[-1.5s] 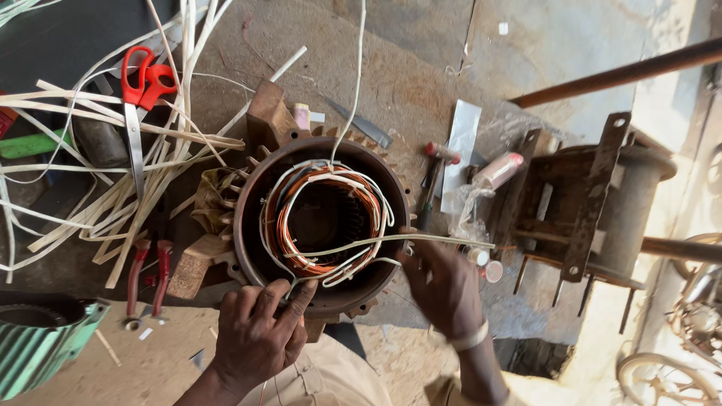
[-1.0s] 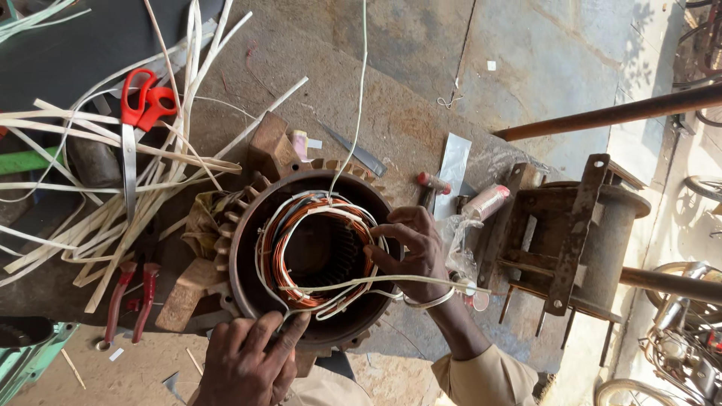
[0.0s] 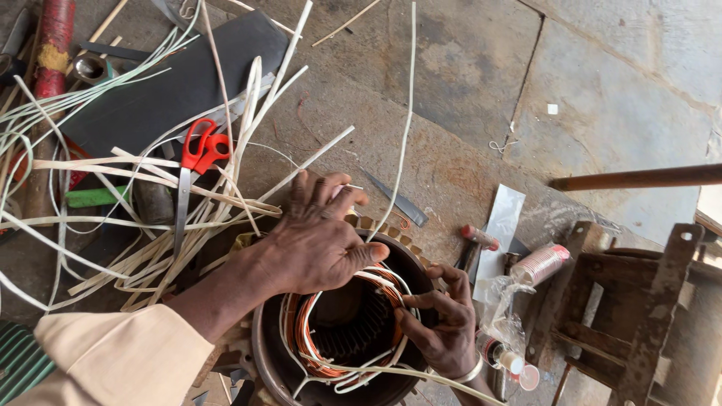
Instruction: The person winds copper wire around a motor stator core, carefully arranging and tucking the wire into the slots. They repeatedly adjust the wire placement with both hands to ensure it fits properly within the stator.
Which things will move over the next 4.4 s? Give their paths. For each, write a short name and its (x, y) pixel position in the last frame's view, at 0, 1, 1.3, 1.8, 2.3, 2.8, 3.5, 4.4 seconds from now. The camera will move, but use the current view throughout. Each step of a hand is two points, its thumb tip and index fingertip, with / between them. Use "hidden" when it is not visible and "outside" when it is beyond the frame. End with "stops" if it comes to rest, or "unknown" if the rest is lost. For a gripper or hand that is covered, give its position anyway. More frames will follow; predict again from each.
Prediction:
long white-sleeved lead wire with bare copper tip: (415, 373) (415, 373) (415, 373) (415, 373) (395, 376) (386, 382) (357, 383) (376, 377)
left hand: (381, 256)/(340, 264) (336, 288)/(283, 293) (304, 285)/(268, 301) (284, 343)/(287, 329) (297, 360)/(305, 360) (336, 389)/(310, 386) (274, 369)/(304, 346) (265, 306)/(274, 301)
right hand: (401, 317)/(405, 302) (406, 311)/(415, 301) (399, 313)/(408, 302) (403, 318)/(412, 304) (402, 328)/(412, 308) (403, 331)/(414, 307) (400, 318)/(408, 300) outside/(282, 330)

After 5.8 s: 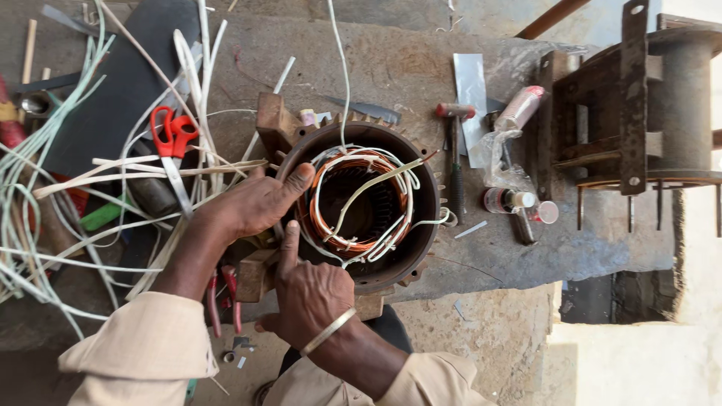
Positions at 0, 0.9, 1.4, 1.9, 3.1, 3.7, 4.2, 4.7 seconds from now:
long white-sleeved lead wire with bare copper tip: (372, 183) (372, 183) (372, 183) (372, 183) (372, 183) (273, 310) (242, 320) (242, 320)
left hand: (307, 171)/(288, 214) (299, 169)/(305, 200) (297, 176)/(294, 202) (299, 179)/(293, 214) (303, 180)/(292, 206) (306, 183)/(289, 218) (301, 182)/(291, 194) (277, 216)/(298, 196)
right hand: (255, 337)/(302, 228) (226, 306)/(308, 219) (271, 336)/(348, 243) (298, 351)/(367, 264) (395, 263)/(411, 228) (281, 332)/(257, 308) (354, 88)/(361, 84) (340, 217)/(318, 210)

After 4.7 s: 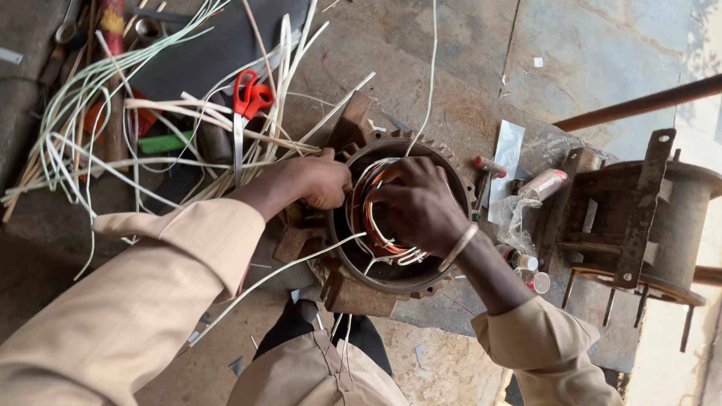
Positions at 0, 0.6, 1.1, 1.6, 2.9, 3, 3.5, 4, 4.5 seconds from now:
left hand: (328, 195)/(346, 186) (337, 193)/(335, 188) (330, 191)/(331, 197) (325, 188)/(323, 198) (331, 194)/(329, 205) (331, 194)/(331, 205) (334, 195)/(342, 203) (332, 196)/(330, 206) (326, 193)/(323, 205)
right hand: (393, 210)/(375, 198) (367, 226)/(343, 206) (400, 255)/(372, 242) (384, 304)/(376, 252) (430, 278)/(440, 230) (432, 278)/(441, 229) (375, 224)/(351, 200) (393, 229)/(355, 214) (408, 294)/(379, 256)

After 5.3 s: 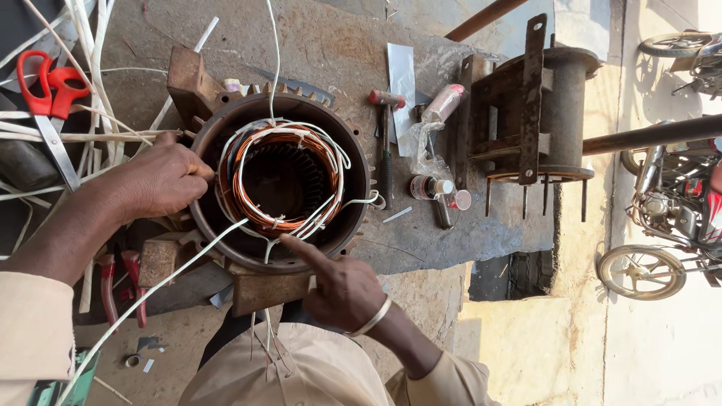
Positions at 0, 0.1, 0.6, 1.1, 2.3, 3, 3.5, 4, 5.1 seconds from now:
left hand: (194, 187)/(211, 179) (194, 186)/(205, 182) (199, 188)/(207, 191) (209, 182)/(209, 195) (219, 189)/(215, 158) (216, 192)/(221, 166) (215, 188)/(229, 163) (210, 189)/(226, 172) (210, 193)/(215, 171)
right hand: (319, 287)/(290, 232) (349, 268)/(331, 213) (378, 238)/(378, 193) (368, 246)/(384, 195) (246, 180)/(215, 164) (240, 180)/(218, 167) (237, 186)/(209, 173) (250, 181)/(219, 173) (247, 185)/(212, 168)

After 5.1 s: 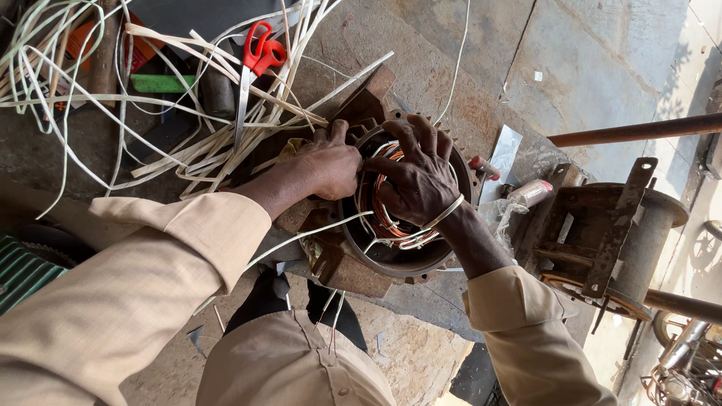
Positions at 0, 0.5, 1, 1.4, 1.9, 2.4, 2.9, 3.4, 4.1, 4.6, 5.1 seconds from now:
left hand: (342, 183)/(347, 168) (344, 183)/(350, 177) (340, 182)/(348, 179) (334, 176)/(341, 174) (326, 179)/(333, 172) (340, 181)/(339, 185) (341, 185)/(349, 184) (338, 185)/(347, 181) (338, 183)/(341, 186) (329, 180)/(335, 174) (328, 185)/(333, 179)
right hand: (386, 191)/(367, 165) (401, 242)/(384, 219) (409, 281)/(396, 243) (397, 301)/(396, 240) (450, 292)/(477, 245) (433, 297)/(472, 243) (379, 186)/(367, 166) (397, 243)/(382, 216) (389, 295)/(394, 250) (451, 283)/(471, 256) (428, 282)/(450, 239)

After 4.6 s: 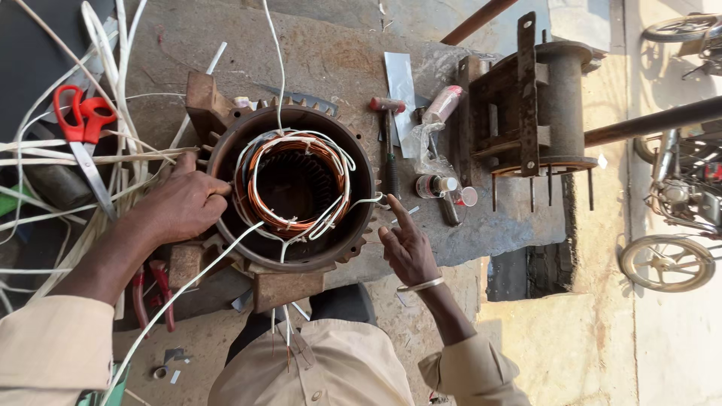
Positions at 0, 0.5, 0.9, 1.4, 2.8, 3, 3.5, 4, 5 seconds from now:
left hand: (213, 202)/(224, 189) (213, 208)/(223, 196) (222, 206)/(232, 200) (234, 202)/(240, 191) (321, 311)/(314, 247) (329, 312)/(315, 249) (332, 308)/(313, 244) (328, 304)/(305, 242) (334, 307)/(311, 250)
right hand: (383, 232)/(392, 195) (368, 239)/(373, 185) (384, 218)/(382, 189) (297, 237)/(264, 214) (361, 294)/(338, 243) (406, 267)/(388, 207) (378, 243)/(370, 195) (372, 192)/(341, 144) (378, 173)/(349, 153)

